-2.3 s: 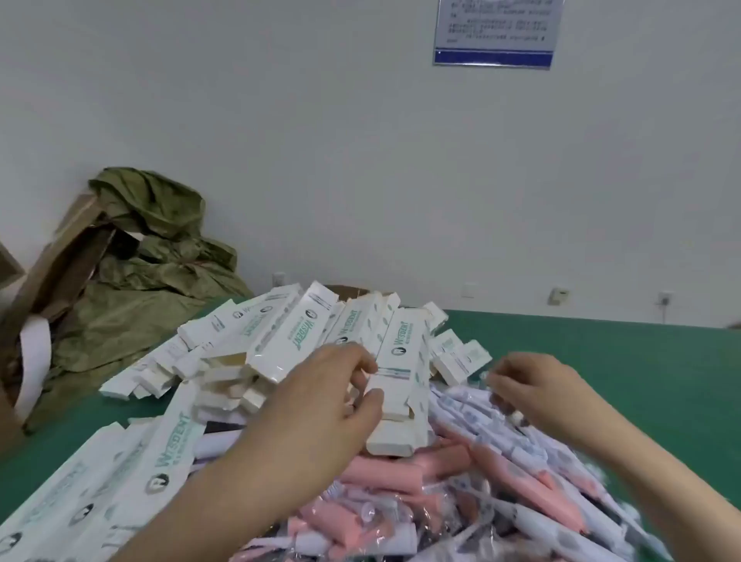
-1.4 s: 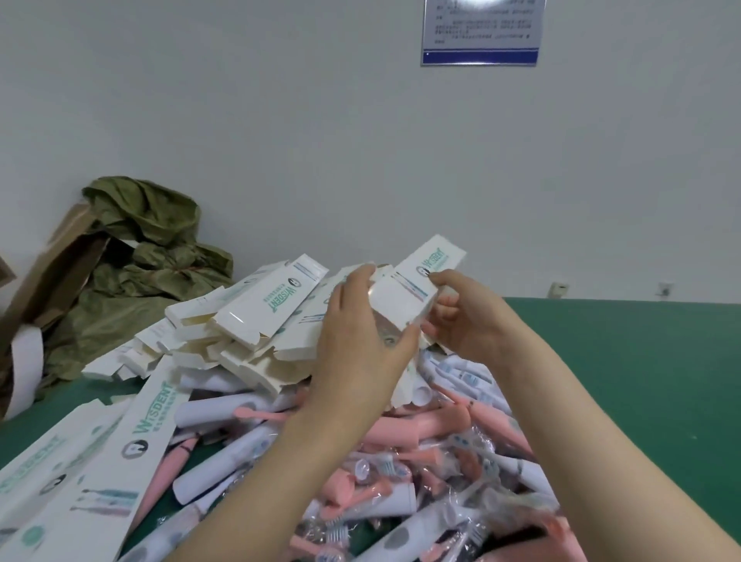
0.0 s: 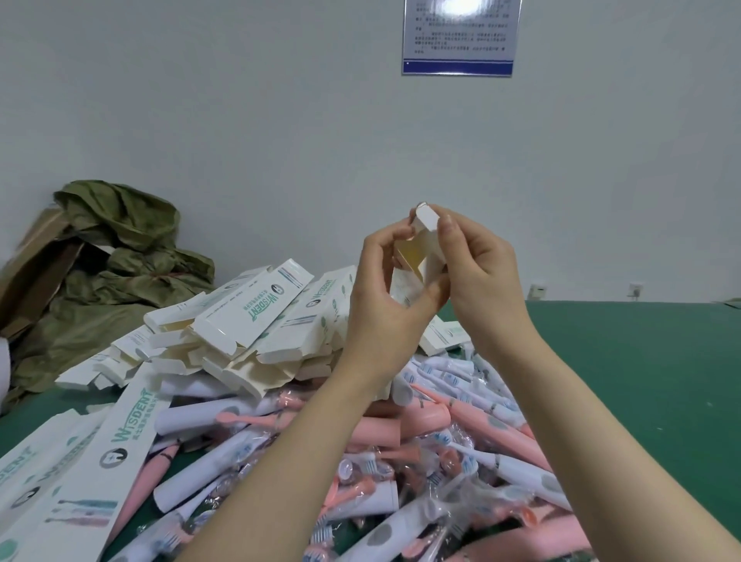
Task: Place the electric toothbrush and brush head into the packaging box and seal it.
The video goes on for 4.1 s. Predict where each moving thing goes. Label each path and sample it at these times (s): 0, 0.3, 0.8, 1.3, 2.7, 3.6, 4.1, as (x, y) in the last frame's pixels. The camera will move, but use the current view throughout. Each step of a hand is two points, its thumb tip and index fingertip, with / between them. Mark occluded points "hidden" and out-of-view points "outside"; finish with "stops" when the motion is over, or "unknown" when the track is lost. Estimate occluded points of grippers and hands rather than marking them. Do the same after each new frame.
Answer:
white Wisdent toothbrush box: (424, 257) (411, 266) (403, 290) (411, 291) (304, 366) (275, 403) (237, 450)
left hand: (445, 271)/(419, 227) (435, 269)/(407, 244) (427, 268)/(372, 243) (431, 279)/(420, 272) (352, 403)/(326, 301) (337, 398)/(293, 346) (304, 334)/(270, 282)
right hand: (441, 217)/(410, 216) (416, 231)/(397, 211) (399, 250)/(388, 226) (409, 259)/(398, 231) (336, 310)/(335, 311) (303, 353)/(302, 356) (395, 431)/(403, 426)

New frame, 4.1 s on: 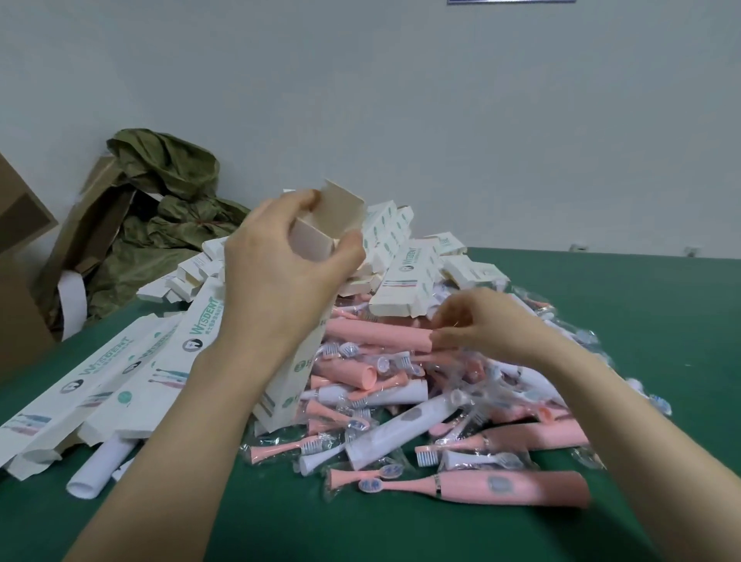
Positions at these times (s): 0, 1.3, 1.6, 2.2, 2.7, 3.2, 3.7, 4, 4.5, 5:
white Wisdent toothbrush box: (304, 319) (371, 299) (370, 296) (327, 342) (306, 340) (327, 330) (349, 328) (351, 320) (355, 317) (330, 335)
pink electric toothbrush: (370, 333) (470, 196) (470, 199) hidden hidden hidden hidden hidden hidden hidden
wrapped pink brush head: hidden hidden hidden hidden hidden (382, 300) (376, 245) (379, 257) (380, 258) hidden
left hand: (359, 228)/(328, 188) (403, 288)/(371, 246) (404, 288)/(371, 247) (383, 264)/(353, 223) (353, 244)/(316, 216) (383, 264)/(348, 227) (402, 272)/(373, 237) (401, 279)/(375, 237) (410, 286)/(379, 243) (388, 278)/(363, 238)
right hand: (430, 338)/(437, 336) (531, 147)/(517, 123) (521, 146)/(503, 110) (366, 255)/(361, 253) (404, 330)/(399, 341) (376, 291)/(383, 299) (369, 232)/(365, 231) (386, 253)/(353, 242) (373, 265)/(375, 243) (372, 256)/(344, 255)

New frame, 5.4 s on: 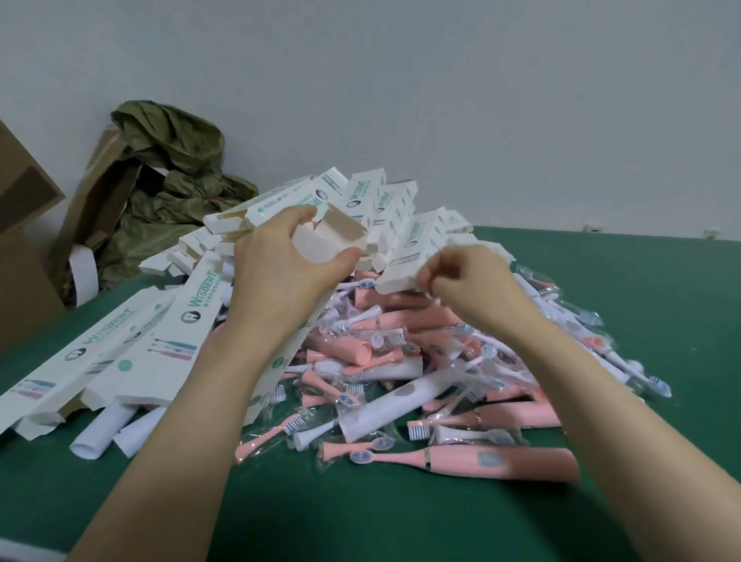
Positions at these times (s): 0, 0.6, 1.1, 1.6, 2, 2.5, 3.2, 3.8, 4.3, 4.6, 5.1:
white Wisdent toothbrush box: (301, 319) (310, 322) (369, 290) (365, 282) (359, 283) (380, 280) (367, 288) (356, 299) (366, 297) (371, 285) (636, 152)
wrapped pink brush head: hidden (450, 298) (413, 225) (383, 231) (372, 229) hidden hidden hidden hidden hidden hidden
left hand: (356, 245)/(317, 200) (369, 244)/(324, 200) (410, 274)/(377, 221) (404, 269)/(373, 225) (403, 261)/(378, 223) (425, 295)/(391, 216) (414, 290)/(378, 246) (414, 291)/(391, 248) (406, 325)/(373, 248) (357, 320)/(347, 277) (442, 263)/(448, 223)
right hand: (436, 280)/(414, 286) (456, 309)/(465, 308) (386, 238)/(393, 232) (378, 237)/(384, 215) (377, 228)/(380, 221) (404, 245)/(399, 265) (412, 223)/(388, 239) (405, 243)/(378, 234) (419, 237)/(409, 221) (436, 260)/(415, 218) (555, 216)/(599, 209)

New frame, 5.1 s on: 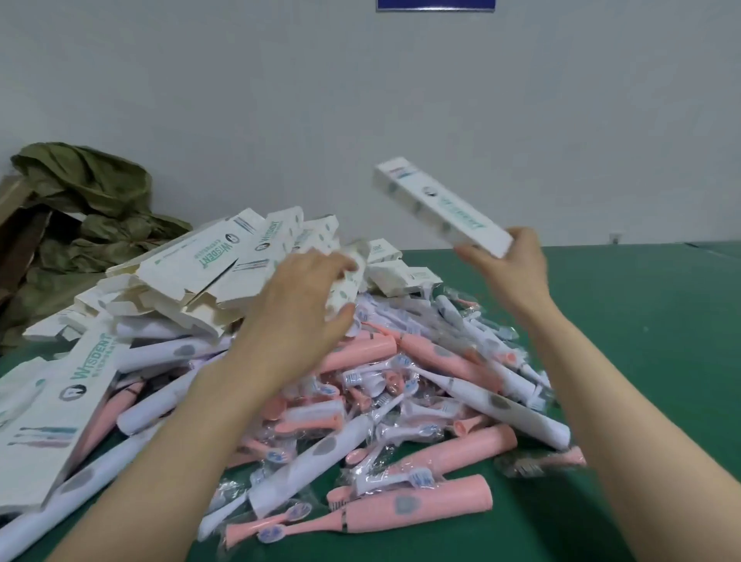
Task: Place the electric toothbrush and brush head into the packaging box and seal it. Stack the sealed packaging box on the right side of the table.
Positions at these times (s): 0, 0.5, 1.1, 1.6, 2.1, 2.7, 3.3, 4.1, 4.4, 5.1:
white Wisdent toothbrush box: (440, 207) (519, 302) (511, 311) stops
white Wisdent toothbrush box: (345, 278) (345, 278) (350, 265) (379, 243) (345, 251) (367, 230) (350, 236) (346, 244) (285, 222) (257, 298)
left hand: (350, 300)/(352, 260) (363, 342)/(369, 330) (349, 299)/(347, 287) (356, 296)/(347, 237) (348, 314)/(283, 246) (411, 235)/(392, 208) (396, 244)/(366, 196) (356, 242)/(361, 212) (316, 230)/(198, 155) (284, 323)/(223, 230)
right hand: (456, 242)/(494, 232) (512, 323)/(556, 325) (501, 289)/(526, 284) (388, 244)/(382, 248) (381, 234)/(368, 235) (388, 183)/(359, 165) (372, 201)/(358, 173) (351, 228)/(359, 177) (414, 212)/(405, 211) (308, 252)/(316, 258)

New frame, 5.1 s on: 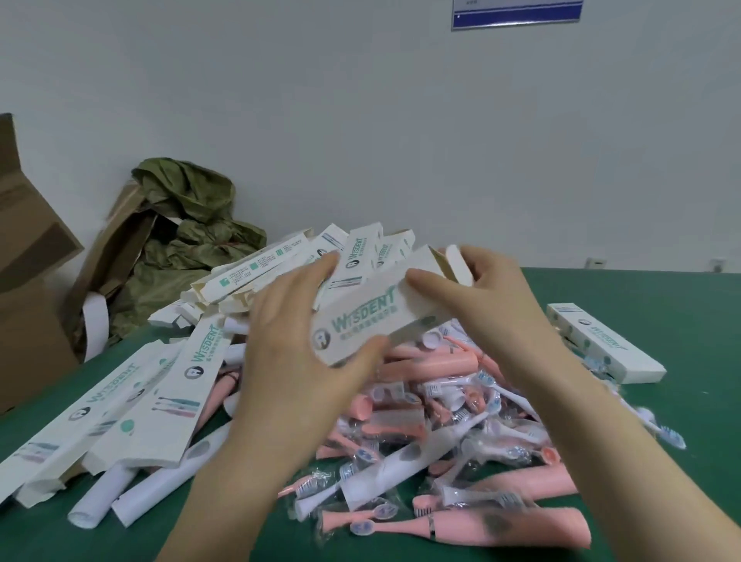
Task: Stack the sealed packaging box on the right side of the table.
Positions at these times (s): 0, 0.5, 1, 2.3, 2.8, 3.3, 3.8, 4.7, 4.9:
white Wisdent toothbrush box: (365, 311) (376, 320) (359, 316) (345, 368) (337, 361) (356, 347) (331, 377) (370, 362) (369, 362)
white electric toothbrush: (428, 336) (428, 336) (428, 336) (472, 273) (457, 253) (388, 289) hidden hidden hidden
wrapped white brush head: hidden hidden hidden hidden hidden hidden hidden (473, 288) (451, 241)
left hand: (390, 335)/(342, 247) (408, 320)/(421, 282) (398, 312)/(385, 278) (391, 338)/(375, 300) (391, 330)/(369, 293) (411, 321)/(385, 285) (389, 314)/(350, 277) (422, 344)/(394, 299) (426, 345)/(393, 293)
right hand: (410, 270)/(413, 275) (407, 277)/(384, 279) (393, 270)/(372, 273) (505, 249)/(500, 243) (519, 221)/(508, 221) (389, 293)/(391, 284) (494, 320)/(490, 336) (468, 269)/(475, 284) (459, 224)/(459, 227)

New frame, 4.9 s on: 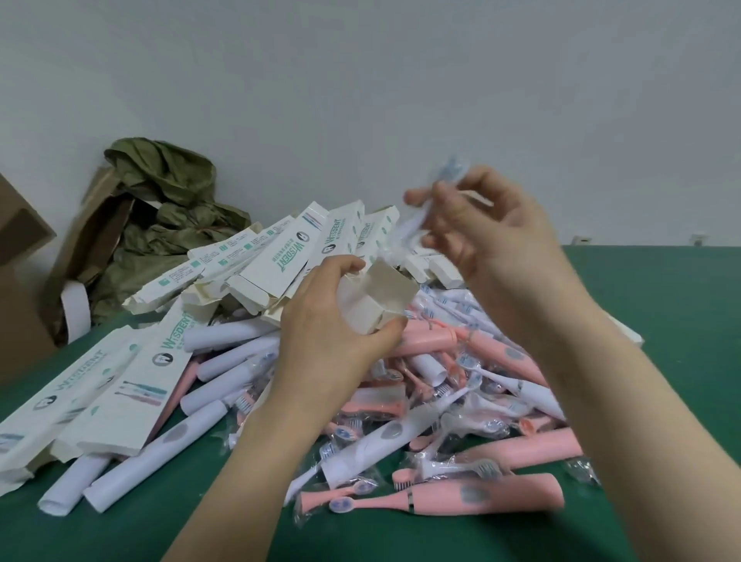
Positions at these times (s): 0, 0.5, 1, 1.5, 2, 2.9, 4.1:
white Wisdent toothbrush box: (345, 336) (334, 349) (332, 357) (344, 333) (340, 325) (333, 340) (341, 345)
wrapped white brush head: (426, 206) (392, 254) (389, 271) hidden hidden hidden hidden
left hand: (403, 317)/(369, 265) (408, 319)/(370, 260) (411, 323)/(375, 261) (398, 317)/(364, 256) (394, 312)/(352, 252) (405, 316)/(367, 257) (431, 328)/(379, 253)
right hand: (434, 188)/(434, 190) (399, 240)/(393, 234) (385, 272)/(384, 283) (364, 281)/(348, 288) (364, 368)/(378, 357) (429, 284)/(420, 291) (397, 269)/(409, 265)

